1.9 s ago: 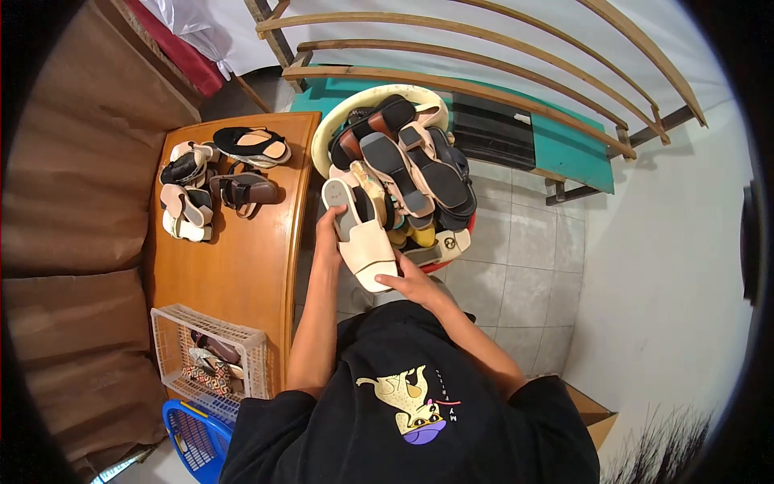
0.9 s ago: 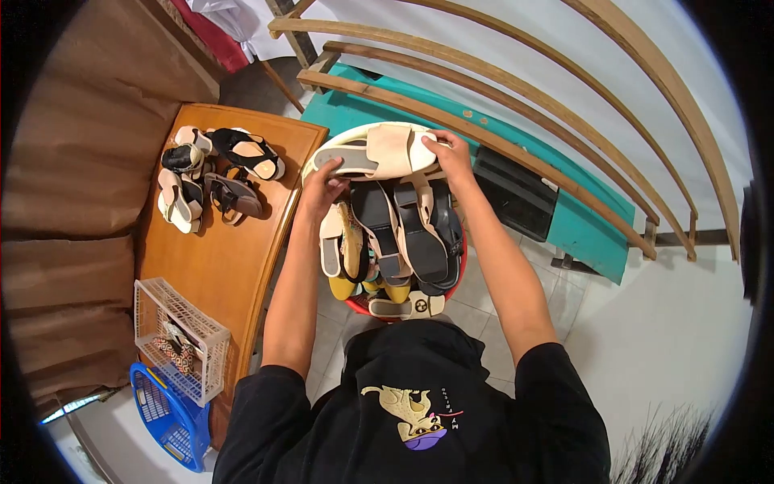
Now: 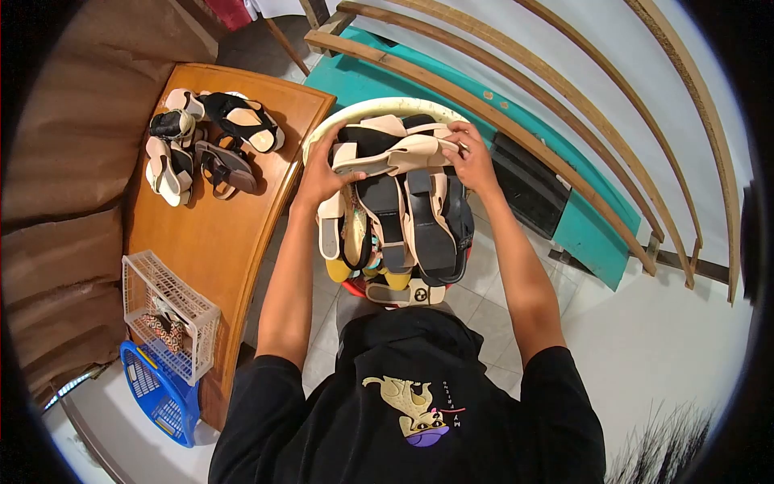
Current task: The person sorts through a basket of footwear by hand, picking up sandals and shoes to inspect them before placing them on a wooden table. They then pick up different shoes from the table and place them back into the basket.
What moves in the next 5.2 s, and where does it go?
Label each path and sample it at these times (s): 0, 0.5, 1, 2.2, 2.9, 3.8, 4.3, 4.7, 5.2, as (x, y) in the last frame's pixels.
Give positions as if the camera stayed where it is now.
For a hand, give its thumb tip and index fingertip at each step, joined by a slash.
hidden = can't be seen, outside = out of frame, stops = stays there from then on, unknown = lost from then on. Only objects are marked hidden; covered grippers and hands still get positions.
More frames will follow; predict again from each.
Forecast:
pair of brown sandals with black straps: (226, 167) (226, 167) (226, 167) (226, 167) (227, 166) (251, 193) (247, 231) (277, 283) (327, 317)
left hand: (360, 178)/(341, 124) (368, 181)/(348, 127) (360, 191)/(344, 147) (196, 279)/(193, 270) (195, 186)/(193, 157) (199, 185)/(204, 153) (194, 235)/(196, 219) (214, 282)/(219, 271) (268, 304)/(272, 301)
right hand: (442, 152)/(444, 142) (442, 160)/(443, 146) (439, 174)/(444, 147) (229, 278)/(232, 253) (230, 214)/(236, 194) (266, 179)/(270, 176) (249, 211)/(258, 191) (288, 287)/(292, 273) (356, 353)/(359, 339)

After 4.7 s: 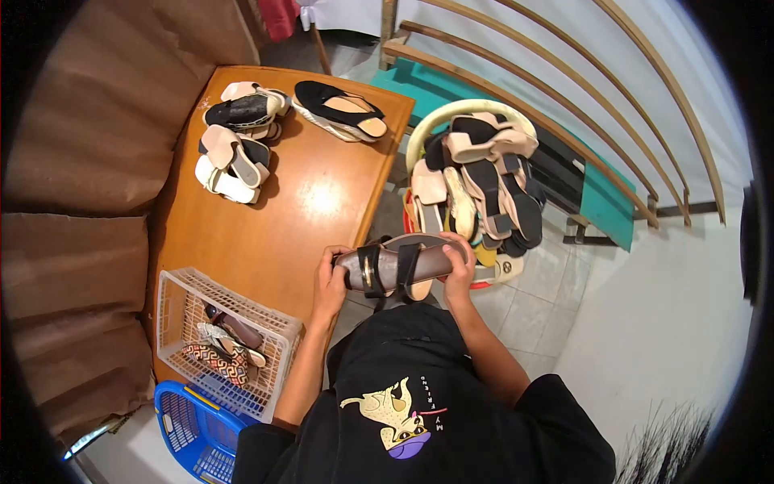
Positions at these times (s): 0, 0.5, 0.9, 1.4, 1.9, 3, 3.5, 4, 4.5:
pair of brown sandals with black straps: (399, 266) (456, 288) (495, 265) (499, 176) (495, 179) (494, 184) (498, 205) (490, 266) (466, 263)
left hand: (342, 266)/(348, 252) (428, 271)/(426, 270) (478, 239)/(477, 239) (495, 171)/(484, 160) (489, 162)/(479, 155) (482, 170)/(487, 168) (480, 189)/(480, 186) (465, 256)/(466, 257) (451, 271)/(440, 256)
right hand: (448, 247)/(443, 237) (517, 294)/(511, 286) (560, 274)/(546, 267) (560, 172)/(546, 170) (552, 155)/(536, 157) (547, 155)/(534, 159) (554, 176)/(542, 180) (541, 243)/(536, 250) (505, 259)/(502, 261)

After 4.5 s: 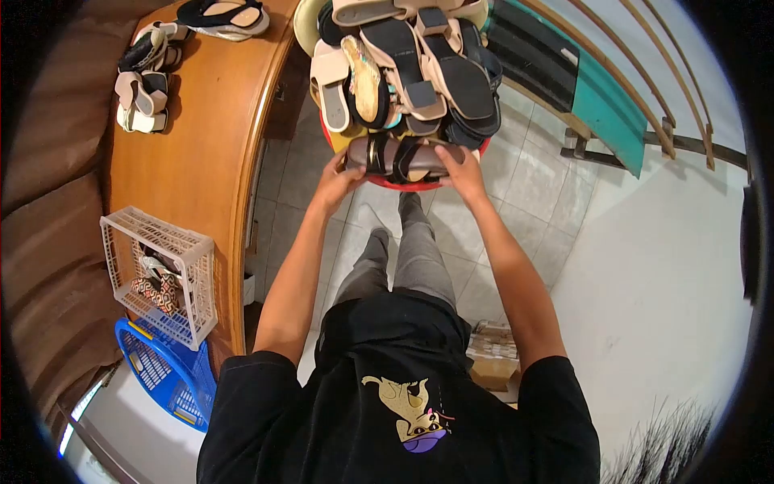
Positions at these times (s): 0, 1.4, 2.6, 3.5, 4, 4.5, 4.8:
pair of brown sandals with black straps: (402, 159) (399, 161) (400, 159) (397, 155) (396, 157) (417, 153) (417, 153)
left hand: (364, 166)/(355, 149) (365, 159)/(354, 137) (362, 147)/(346, 139) (358, 154)/(340, 145) (347, 153)/(332, 143) (215, 190)/(212, 183) (175, 222)/(172, 217)
right hand: (438, 148)/(443, 153) (443, 156)/(458, 135) (440, 168)/(447, 134) (438, 171)/(439, 134) (431, 175)/(432, 136) (300, 176)/(300, 143) (215, 203)/(207, 179)

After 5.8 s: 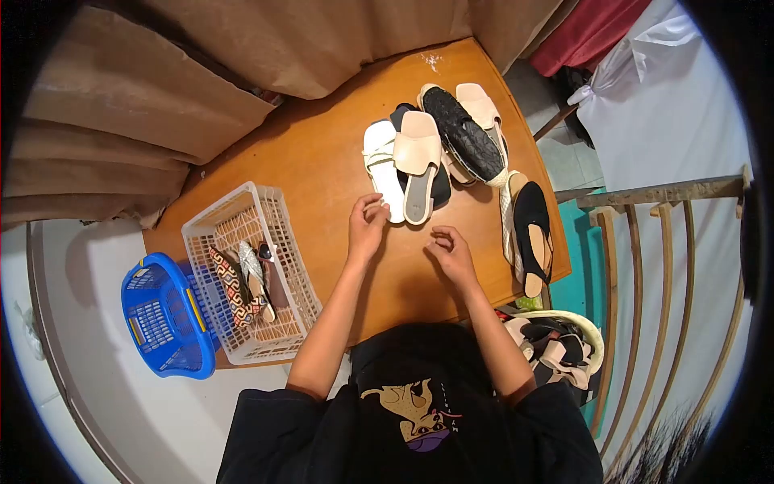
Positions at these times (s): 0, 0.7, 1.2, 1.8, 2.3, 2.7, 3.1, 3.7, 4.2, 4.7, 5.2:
pair of white strappy sandals: (383, 169) (383, 170) (387, 182) (376, 223) (372, 228) (372, 229) (374, 244) (383, 304) (379, 363) (412, 411) (472, 441)
beige block-heel mule: (418, 165) (418, 165) (419, 164) (402, 180) (396, 183) (393, 189) stops
left hand: (388, 207)/(384, 199) (394, 193)/(369, 189) (397, 203)/(378, 194) (385, 249)/(370, 235) (380, 255)/(365, 240) (377, 254)/(363, 240) (376, 268)/(369, 259) (362, 271)/(363, 266) (378, 332)/(380, 314) (408, 374)/(403, 365) (467, 420)/(461, 403)
right hand: (427, 245)/(434, 231) (408, 225)/(407, 224) (422, 209)/(415, 213) (416, 211)/(421, 225) (406, 221)/(416, 230) (375, 264)/(400, 239) (382, 277)/(401, 246) (395, 333)/(407, 299) (380, 397)/(398, 367) (421, 444)/(440, 425) (488, 465)/(495, 451)

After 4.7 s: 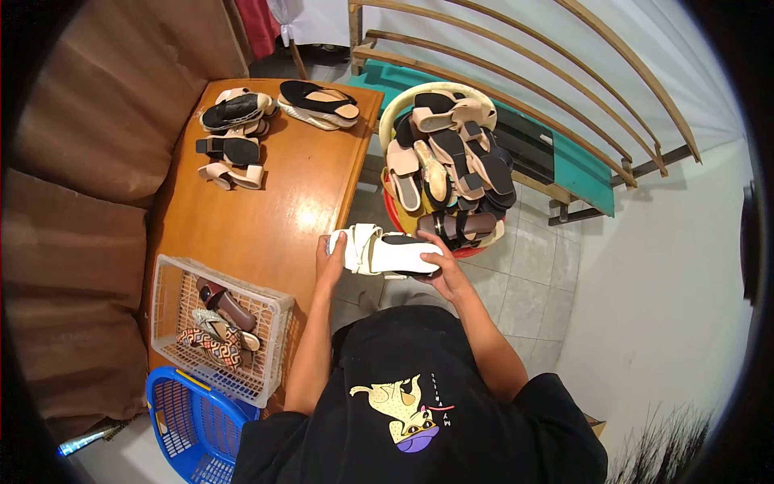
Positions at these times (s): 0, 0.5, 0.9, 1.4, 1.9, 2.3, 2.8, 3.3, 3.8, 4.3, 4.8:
pair of white strappy sandals: (386, 253) (468, 217) (484, 146) (473, 126) (471, 128) (469, 129) (468, 130) (468, 130) (471, 129) (473, 129) (467, 126)
left hand: (342, 232)/(341, 240) (428, 204)/(412, 209) (446, 139)/(434, 153) (440, 124)/(428, 138) (439, 124)/(428, 138) (440, 126)/(430, 141) (438, 130)/(426, 142) (439, 127)/(427, 140) (444, 127)/(422, 139) (443, 127)/(420, 142) (438, 123)/(419, 138)
right hand: (421, 257)/(418, 233) (509, 210)/(505, 206) (519, 137)/(510, 138) (503, 113)/(494, 117) (498, 116)/(490, 121) (496, 117)/(485, 123) (497, 117)/(484, 121) (495, 116)/(483, 120) (499, 119)/(495, 122) (500, 124)/(500, 122) (494, 123)/(494, 122)

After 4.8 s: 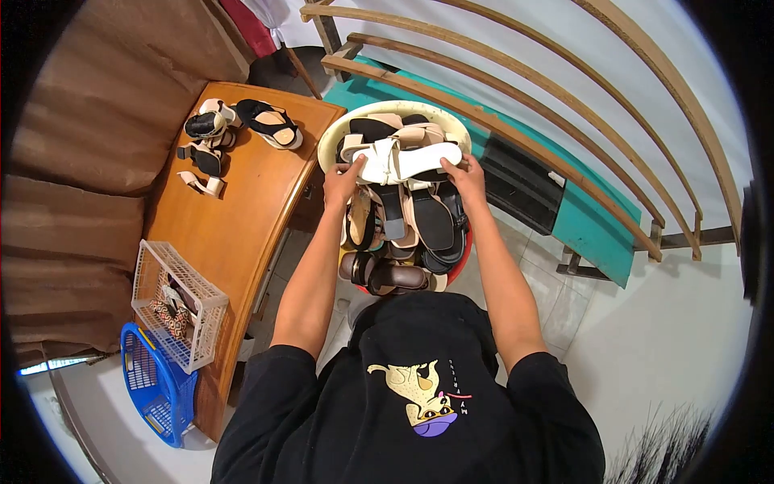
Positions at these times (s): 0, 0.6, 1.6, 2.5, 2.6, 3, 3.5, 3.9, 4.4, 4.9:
beige block-heel mule with black sole: (202, 157) (202, 157) (202, 157) (202, 157) (202, 157) (202, 157) (202, 157) (204, 159) (197, 165) (195, 177)
left hand: (362, 158)/(350, 171) (363, 156)/(347, 161) (284, 272)/(264, 267) (212, 300)/(209, 294) (207, 295)/(204, 289) (185, 244)/(186, 241) (169, 154)/(170, 159) (184, 150)/(186, 161) (179, 163)/(183, 165) (179, 180)/(183, 177)
right hand: (441, 160)/(453, 156) (438, 159)/(452, 149) (331, 264)/(333, 258) (243, 286)/(244, 282) (239, 278)/(239, 274) (212, 230)/(213, 228) (215, 180)/(222, 165) (220, 174)/(229, 164) (218, 175)/(219, 173) (211, 195)/(211, 175)

